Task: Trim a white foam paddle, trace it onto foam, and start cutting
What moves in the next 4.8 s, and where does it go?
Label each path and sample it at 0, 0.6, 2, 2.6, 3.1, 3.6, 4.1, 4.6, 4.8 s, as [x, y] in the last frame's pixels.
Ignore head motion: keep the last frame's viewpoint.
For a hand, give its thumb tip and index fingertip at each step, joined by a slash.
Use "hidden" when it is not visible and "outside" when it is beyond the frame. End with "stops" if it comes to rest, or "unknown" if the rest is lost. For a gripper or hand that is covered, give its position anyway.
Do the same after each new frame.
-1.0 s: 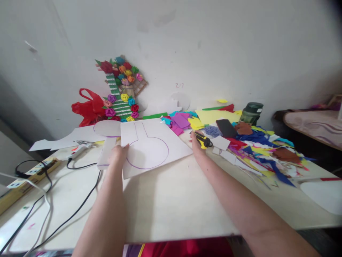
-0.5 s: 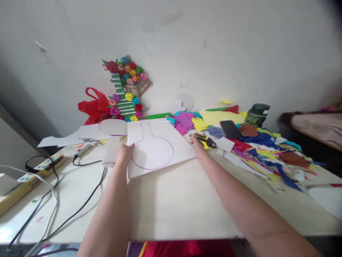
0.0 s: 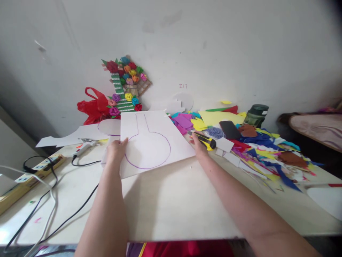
white foam sheet with traced paddle outline: [151, 142] [166, 149] hidden [165, 148] stops
yellow and black utility knife: [204, 138] [202, 140] [200, 135] [194, 139] [182, 131] stops
left hand: [127, 139]/[124, 145] [145, 147]/[137, 146] unknown
right hand: [194, 133]/[195, 132] [191, 136]/[193, 135] [188, 132]/[189, 132] [182, 133]/[183, 131] [168, 132]/[171, 131] [167, 133]/[168, 134] stops

